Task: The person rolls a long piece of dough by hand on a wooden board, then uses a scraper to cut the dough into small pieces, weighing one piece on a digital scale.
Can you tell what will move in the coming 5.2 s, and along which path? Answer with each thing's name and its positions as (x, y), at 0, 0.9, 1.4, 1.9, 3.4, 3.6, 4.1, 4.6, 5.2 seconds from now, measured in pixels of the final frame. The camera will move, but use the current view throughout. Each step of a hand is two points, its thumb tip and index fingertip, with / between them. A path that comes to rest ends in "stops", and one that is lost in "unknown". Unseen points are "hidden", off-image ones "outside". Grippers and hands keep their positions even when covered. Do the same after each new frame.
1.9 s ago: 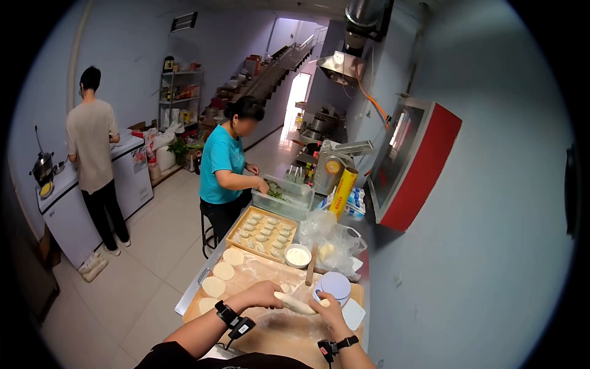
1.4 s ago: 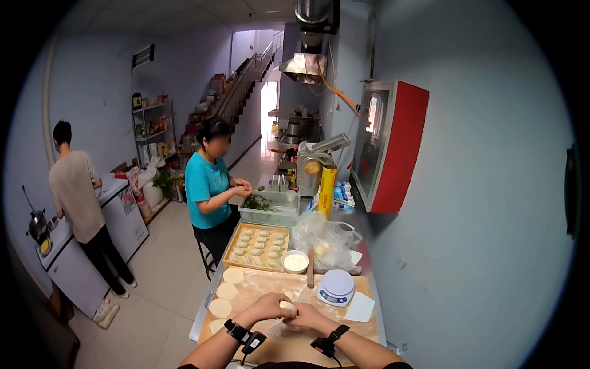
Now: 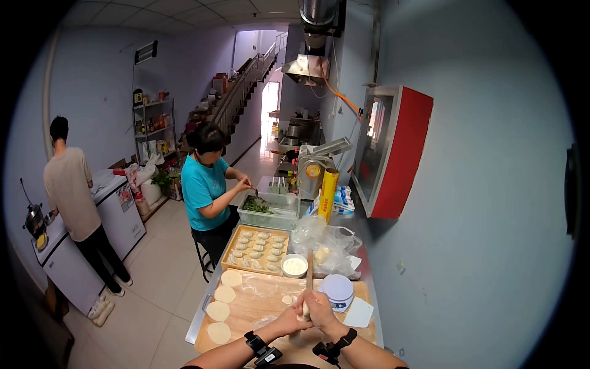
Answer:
long dough log: (305, 312) (321, 306) (323, 311) (310, 322) (298, 332) (296, 341) (297, 340) (299, 332) (299, 334)
left hand: (316, 321)/(315, 308) (311, 326)/(311, 319) (299, 335)/(299, 331) (286, 334)/(284, 328) (299, 344)/(297, 323) (287, 362)/(293, 342) (284, 357)/(290, 339) (296, 343)/(292, 325) (302, 353)/(297, 333)
right hand: (297, 295)/(296, 297) (324, 281)/(328, 290) (347, 277)/(347, 288) (347, 291)/(347, 299) (297, 346)/(302, 324) (302, 368)/(302, 344) (297, 364)/(306, 340) (299, 346)/(305, 324) (299, 354)/(300, 329)

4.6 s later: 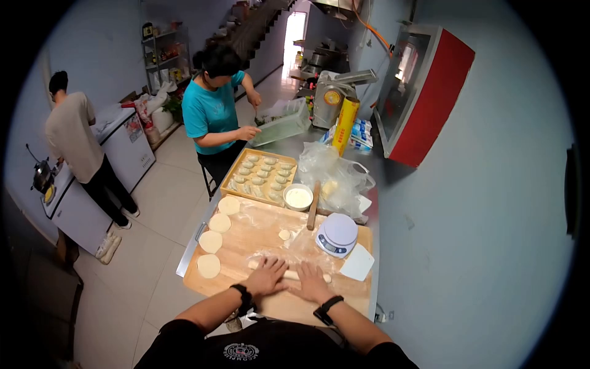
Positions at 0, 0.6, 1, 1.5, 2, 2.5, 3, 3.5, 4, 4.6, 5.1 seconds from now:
long dough log: (290, 274) (290, 277) (287, 269) (289, 269) (287, 274) (288, 272) (288, 273) (287, 275) (285, 268) (294, 273) (298, 263)
left hand: (285, 287)/(285, 265) (289, 299)/(289, 275) (285, 276)/(287, 256) (279, 274)/(279, 254) (271, 285)/(272, 263) (284, 293)/(287, 270) (275, 295)/(280, 273) (269, 295)/(273, 273) (258, 272)/(261, 259) (280, 268)/(283, 256) (285, 280)/(289, 270)
right hand: (288, 290)/(298, 266) (287, 299)/(292, 272) (283, 279)/(294, 257) (291, 281)/(301, 258) (294, 291)/(301, 269) (285, 294)/(291, 271) (291, 301)/(299, 278) (296, 303)/(305, 280) (308, 289)/(316, 271) (273, 272)/(279, 256) (306, 251)/(311, 247)

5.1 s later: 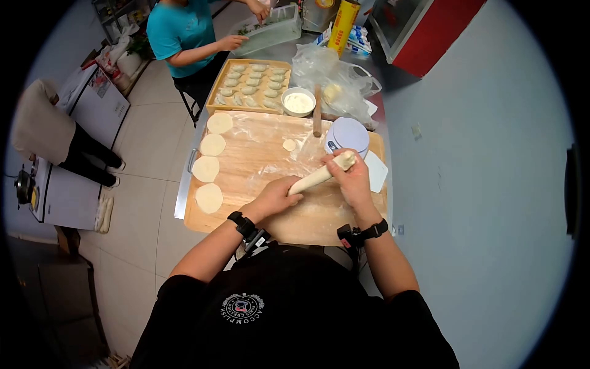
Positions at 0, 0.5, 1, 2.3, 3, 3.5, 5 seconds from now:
long dough log: (317, 177) (309, 198) (301, 197) (305, 194) (306, 201) (305, 194) (308, 191)
left hand: (302, 199)/(304, 186) (272, 203)/(275, 193) (273, 198)/(274, 188) (291, 211)/(294, 187) (283, 218)/(286, 193) (312, 216)/(312, 191) (294, 197)/(295, 175)
right hand: (329, 161)/(332, 156) (343, 191)/(347, 190) (310, 212)/(313, 194) (309, 217)/(316, 190) (315, 230)/(323, 200) (303, 216)/(311, 191) (320, 203)/(330, 179)

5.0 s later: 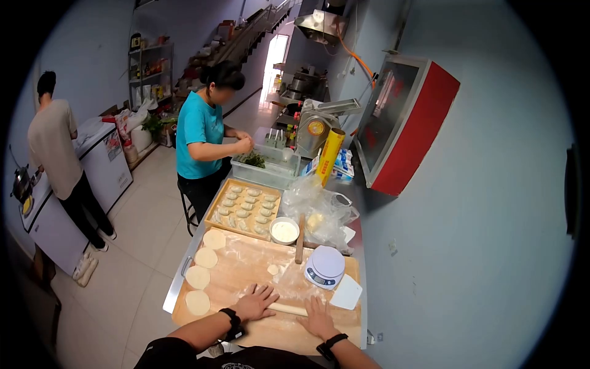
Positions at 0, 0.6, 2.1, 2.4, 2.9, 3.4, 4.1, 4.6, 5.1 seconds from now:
left hand: (274, 313)/(276, 295) (267, 309)/(269, 290) (282, 323)/(285, 304) (275, 322)/(277, 303) (268, 313)/(267, 294) (282, 310)/(279, 290) (276, 325)/(278, 304) (266, 307)/(264, 286) (270, 304)/(269, 286)
right hand: (297, 319)/(308, 299) (301, 320)/(310, 301) (299, 330)/(309, 310) (300, 331)/(312, 310) (303, 326)/(314, 305) (295, 315)/(306, 295) (298, 328)/(309, 307) (302, 323)/(315, 303) (308, 314)/(315, 299)

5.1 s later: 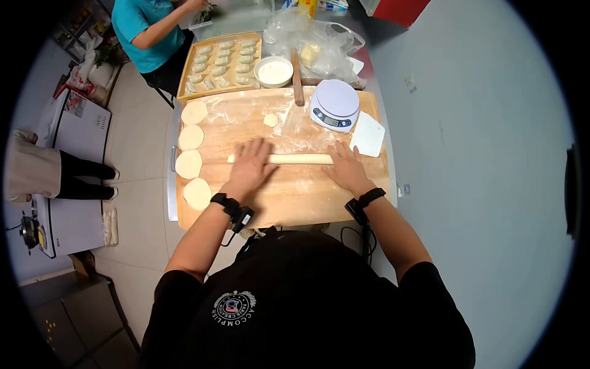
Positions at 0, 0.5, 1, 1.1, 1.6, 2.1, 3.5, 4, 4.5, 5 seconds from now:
long dough log: (293, 159) (292, 161) (303, 156) (302, 155) (305, 160) (333, 148) (303, 171) (294, 172) stops
left hand: (276, 167)/(269, 143) (317, 178)/(325, 156) (334, 158)/(330, 150) (331, 153)/(329, 147) (330, 163)/(327, 147) (309, 174)/(307, 169) (255, 180)/(260, 170) (243, 174)/(243, 162) (180, 166)/(178, 168) (175, 160)/(175, 162)
right hand: (325, 169)/(331, 148) (330, 171)/(333, 162) (327, 132)/(325, 125) (325, 126)/(324, 120) (304, 127)/(314, 140) (389, 95)/(393, 115) (336, 190)/(338, 172) (326, 193)/(330, 170) (335, 194)/(340, 172) (336, 193)/(340, 173)

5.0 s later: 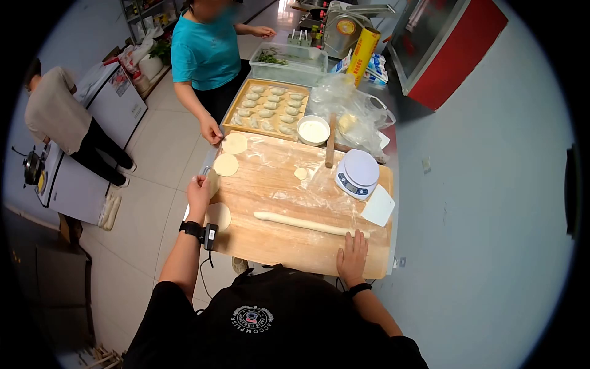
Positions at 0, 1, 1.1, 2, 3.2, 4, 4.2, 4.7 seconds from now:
round dough wrapper: (212, 184) (268, 161) stops
round dough wrapper: (218, 217) (221, 176) stops
left hand: (206, 179)/(205, 180) (240, 169)/(233, 163) (239, 178)/(235, 171) (288, 213)/(290, 202) (296, 245)/(302, 221) (319, 232)/(321, 210) (306, 255)/(310, 228) (296, 256)/(299, 230)
right hand: (341, 251)/(349, 234) (341, 251)/(348, 234) (341, 250)/(348, 234) (338, 252)/(347, 235) (325, 258)/(335, 234) (320, 234)/(330, 211) (321, 263)/(331, 236) (328, 269)/(340, 243)

